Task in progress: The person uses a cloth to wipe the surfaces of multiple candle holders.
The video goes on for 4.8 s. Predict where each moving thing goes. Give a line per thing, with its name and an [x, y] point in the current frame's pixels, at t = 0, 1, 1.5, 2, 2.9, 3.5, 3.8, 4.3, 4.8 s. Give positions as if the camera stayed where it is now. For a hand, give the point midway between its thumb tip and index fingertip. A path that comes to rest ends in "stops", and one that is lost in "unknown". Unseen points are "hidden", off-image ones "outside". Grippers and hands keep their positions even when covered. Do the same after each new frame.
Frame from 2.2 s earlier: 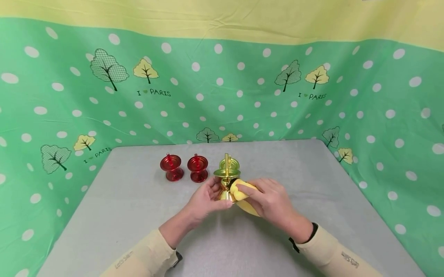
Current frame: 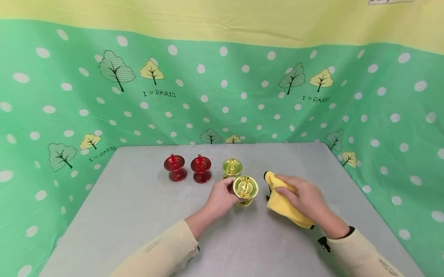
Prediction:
gold candle holder: [245, 190] [263, 171] stops
yellow cloth with black trim: [285, 201] [302, 192] [302, 192] [301, 193] [302, 193] [301, 192] [300, 191] [297, 193] [297, 194]
left hand: [244, 192] [263, 172] [265, 173] [264, 173] [263, 175] [237, 193] [220, 183] [228, 172] [231, 166]
right hand: [275, 185] [296, 171] [297, 171] [294, 173] [295, 173] [294, 172] [292, 172] [289, 174] [289, 175]

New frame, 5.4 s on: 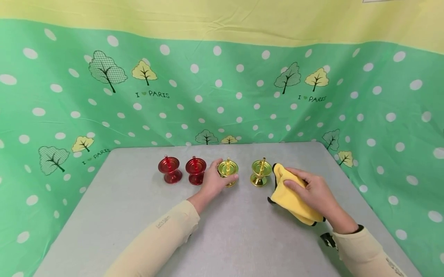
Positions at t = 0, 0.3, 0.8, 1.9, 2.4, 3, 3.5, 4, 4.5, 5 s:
gold candle holder: [228, 172] [228, 172] [225, 177] [221, 184] [221, 180] [221, 179] [221, 178] [224, 182] [223, 183] [220, 184]
yellow cloth with black trim: [292, 195] [292, 196] [280, 197] [248, 192] [247, 196] [251, 205] [243, 207] [244, 208] [244, 208] [249, 202]
left hand: [227, 168] [228, 169] [229, 171] [227, 183] [225, 178] [225, 179] [223, 178] [227, 182] [228, 183] [223, 185]
right hand: [284, 177] [284, 177] [273, 180] [243, 188] [239, 191] [240, 188] [232, 182] [230, 187] [232, 184] [243, 177]

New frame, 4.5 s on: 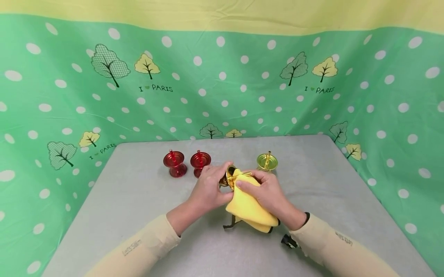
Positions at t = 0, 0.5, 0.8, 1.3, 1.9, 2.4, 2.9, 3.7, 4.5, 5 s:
gold candle holder: [228, 178] [225, 179] [218, 178] [220, 174] [226, 179] [221, 181] [215, 179] [218, 178] [220, 179] [222, 183]
yellow cloth with black trim: [248, 203] [254, 197] [257, 192] [248, 207] [238, 211] [242, 208] [255, 198] [251, 199] [249, 201] [241, 183]
left hand: [232, 178] [228, 180] [222, 177] [221, 175] [221, 173] [216, 173] [216, 174] [220, 177] [223, 179] [226, 183]
right hand: [236, 179] [248, 172] [252, 176] [239, 179] [227, 185] [237, 177] [246, 177] [241, 182] [238, 180] [234, 185]

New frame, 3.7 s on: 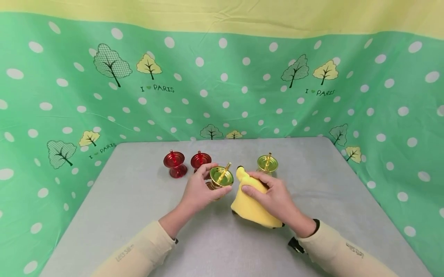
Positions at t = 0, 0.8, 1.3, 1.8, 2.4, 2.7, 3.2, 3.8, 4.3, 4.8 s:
gold candle holder: [219, 179] [221, 180] [223, 184] [225, 187] [224, 186] [220, 182] stops
yellow cloth with black trim: [252, 200] [250, 202] [242, 184] [249, 184] [251, 179] [256, 174] [245, 183] [252, 174] [245, 183] [241, 191]
left hand: [222, 178] [224, 180] [227, 184] [230, 186] [227, 186] [223, 181] [225, 182] [221, 183] [222, 179] [224, 179]
right hand: [242, 183] [240, 181] [235, 186] [237, 186] [242, 177] [250, 175] [238, 183] [243, 172] [239, 185] [233, 189]

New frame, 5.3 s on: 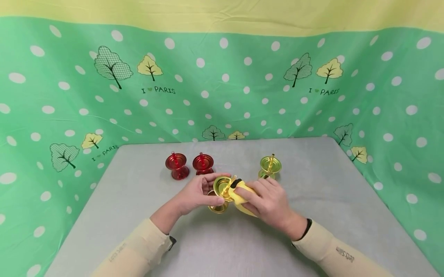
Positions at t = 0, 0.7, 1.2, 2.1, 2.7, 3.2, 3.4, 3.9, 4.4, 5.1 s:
gold candle holder: [221, 192] [229, 190] [225, 189] [225, 181] [218, 183] [221, 176] [219, 179] [221, 178] [218, 181] [218, 179]
left hand: [226, 189] [229, 184] [230, 186] [229, 173] [222, 180] [226, 173] [224, 178] [224, 172] [224, 178] [223, 177]
right hand: [234, 196] [237, 192] [235, 196] [238, 180] [230, 186] [231, 182] [229, 186] [232, 180] [229, 186] [229, 183]

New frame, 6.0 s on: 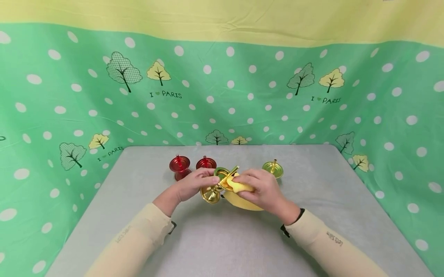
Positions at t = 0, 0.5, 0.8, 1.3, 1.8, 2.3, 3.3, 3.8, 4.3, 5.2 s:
gold candle holder: [218, 185] [223, 179] [222, 182] [227, 181] [228, 172] [231, 170] [231, 171] [226, 171] [227, 170] [228, 168]
yellow cloth with black trim: [240, 194] [243, 192] [242, 193] [247, 192] [248, 187] [241, 182] [240, 184] [244, 189] [245, 191] [247, 193]
left hand: [219, 182] [223, 175] [221, 177] [228, 190] [225, 180] [229, 179] [230, 181] [228, 182] [229, 179] [227, 173]
right hand: [231, 187] [234, 182] [233, 185] [237, 179] [243, 174] [233, 178] [232, 179] [233, 180] [232, 179] [232, 173]

